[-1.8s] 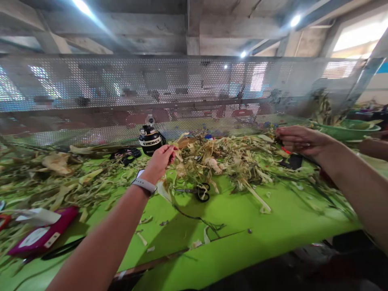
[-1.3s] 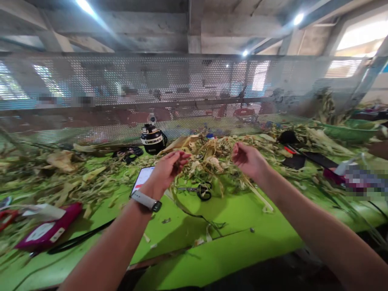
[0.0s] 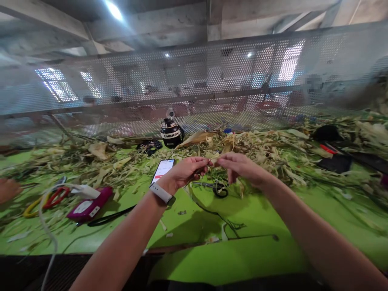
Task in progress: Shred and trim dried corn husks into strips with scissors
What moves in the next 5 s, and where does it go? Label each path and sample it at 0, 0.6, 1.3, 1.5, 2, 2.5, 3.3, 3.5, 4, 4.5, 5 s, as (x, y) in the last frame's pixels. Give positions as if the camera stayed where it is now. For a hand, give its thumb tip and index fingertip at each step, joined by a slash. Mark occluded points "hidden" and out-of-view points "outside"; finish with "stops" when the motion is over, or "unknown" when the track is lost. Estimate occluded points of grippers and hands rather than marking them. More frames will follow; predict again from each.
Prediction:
pale dried corn husk strip: (210, 164) (216, 166) (219, 166) (219, 166) (219, 169) (250, 133) (209, 162) (213, 160) (245, 148) (211, 157) (215, 163)
left hand: (211, 163)/(212, 166) (210, 170)/(207, 175) (211, 172)/(211, 178) (210, 173)/(211, 179) (214, 180)/(215, 184) (221, 141)/(226, 139) (204, 154)/(204, 153) (204, 158)/(206, 160) (224, 148)/(223, 146) (209, 156)/(207, 151) (210, 163)/(214, 169)
right hand: (218, 161)/(218, 165) (232, 164)/(235, 167) (238, 150)/(240, 154) (239, 148)/(241, 152) (245, 142)/(247, 146) (222, 163)/(223, 167) (217, 188)/(210, 192) (226, 168)/(219, 169) (229, 154)/(224, 157) (227, 156)/(226, 162) (224, 157)/(223, 165)

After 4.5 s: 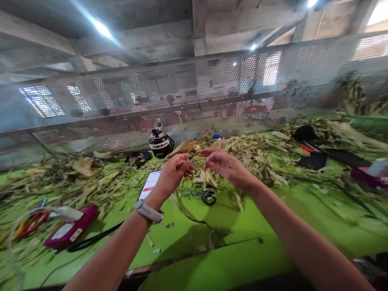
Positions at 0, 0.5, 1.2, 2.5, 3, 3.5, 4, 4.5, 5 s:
pale dried corn husk strip: (195, 165) (199, 170) (201, 176) (198, 170) (202, 172) (205, 173) stops
left hand: (192, 164)/(192, 159) (195, 171)/(199, 177) (200, 177)/(199, 177) (196, 174)/(192, 171) (205, 182)/(204, 176) stops
right hand: (206, 164)/(206, 169) (203, 165)/(204, 173) (202, 167)/(208, 175) (202, 171)/(210, 180) (203, 167)/(213, 176) (207, 175)/(217, 182) (212, 172)/(220, 175) (209, 170)/(223, 171) (208, 166)/(222, 170)

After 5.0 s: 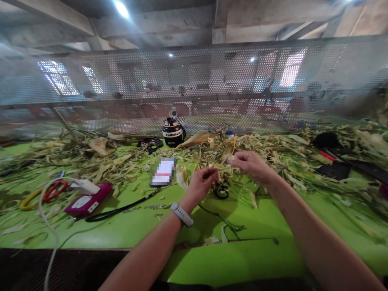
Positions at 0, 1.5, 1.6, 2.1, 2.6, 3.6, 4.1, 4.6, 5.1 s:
pale dried corn husk strip: (223, 166) (224, 169) (225, 168) (228, 174) (224, 172) (221, 182) (219, 182) stops
left hand: (220, 175)/(220, 171) (224, 178)/(223, 178) (222, 176)/(222, 175) (230, 188)/(231, 187) (227, 180)/(223, 186) (225, 194)/(226, 192) (225, 194)/(223, 189) (218, 194)/(221, 189) (217, 194)/(221, 186)
right hand: (227, 161)/(242, 167) (226, 155)/(234, 160) (228, 152)/(236, 158) (225, 153)/(231, 160) (223, 157)/(228, 161) (213, 178)/(218, 176) (214, 177)/(218, 178) stops

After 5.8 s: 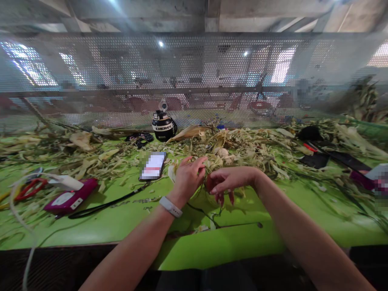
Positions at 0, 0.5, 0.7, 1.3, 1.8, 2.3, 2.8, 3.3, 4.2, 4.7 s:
pale dried corn husk strip: (207, 168) (210, 161) (211, 162) (212, 162) (214, 161) (211, 160) (211, 161) (213, 163) (208, 162) (212, 168)
left hand: (204, 167)/(208, 159) (207, 169)/(212, 167) (209, 171)/(214, 169) (209, 171)/(213, 171) (206, 163)/(206, 163) (205, 164)/(202, 164) (207, 166)/(203, 168) (209, 167)/(209, 169) (205, 168)/(204, 161) (210, 169)/(213, 175)
right hand: (213, 194)/(211, 193) (216, 166)/(208, 160) (216, 173)/(207, 168) (214, 166)/(220, 171) (221, 162)/(230, 166) (216, 151)/(221, 156) (213, 156)/(223, 160) (213, 153)/(219, 159) (211, 152)/(217, 157) (211, 155)/(216, 158)

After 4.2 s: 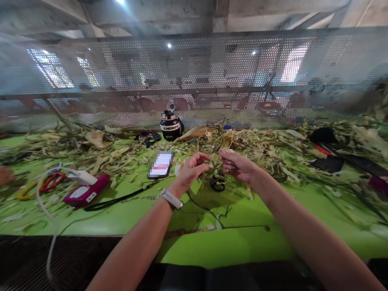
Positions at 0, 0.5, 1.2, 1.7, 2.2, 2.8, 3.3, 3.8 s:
pale dried corn husk strip: (215, 162) (218, 168) (216, 170) (217, 163) (215, 169) (216, 165) (214, 161) (204, 166)
left hand: (211, 168)/(210, 161) (217, 169)/(220, 175) (210, 164)/(215, 164) (212, 167)/(214, 164) (214, 168)/(211, 167) (213, 168)/(212, 169) (208, 167)/(211, 167) (207, 159)/(199, 166)
right hand: (218, 152)/(224, 158) (218, 155)/(223, 159) (221, 175)/(220, 176) (221, 162)/(228, 165) (218, 178)/(218, 171) (220, 166)/(221, 169) (218, 159)/(218, 161) (209, 175)/(209, 177)

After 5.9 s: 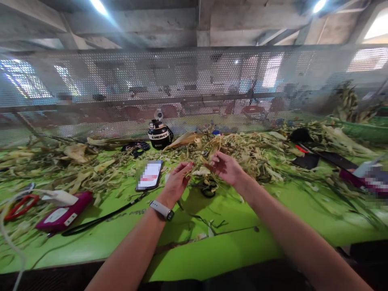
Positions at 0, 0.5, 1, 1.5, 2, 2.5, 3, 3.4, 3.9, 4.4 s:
black-handled scissors: (204, 188) (204, 188) (204, 188) (204, 188) (204, 188) (210, 187) (217, 168) (202, 166) (202, 164) (204, 160)
pale dried corn husk strip: (201, 166) (204, 169) (205, 167) (206, 173) (176, 154) (179, 153) (180, 155) (181, 155) (185, 155) (188, 155)
left hand: (194, 165)/(188, 167) (201, 171)/(194, 175) (205, 176)/(200, 166) (207, 177)/(206, 179) (183, 157)/(181, 159) (185, 159)/(185, 157) (185, 158)/(184, 155) (185, 158)/(185, 156) (187, 159)/(187, 155) (191, 160)/(191, 155)
right hand: (214, 153)/(218, 156) (210, 157)/(218, 161) (212, 153)/(217, 158) (216, 150)/(218, 155) (213, 172)/(214, 174) (219, 191)/(216, 185) (223, 175)/(220, 172) (205, 175)/(209, 171) (206, 171)/(211, 166) (206, 167)/(212, 165)

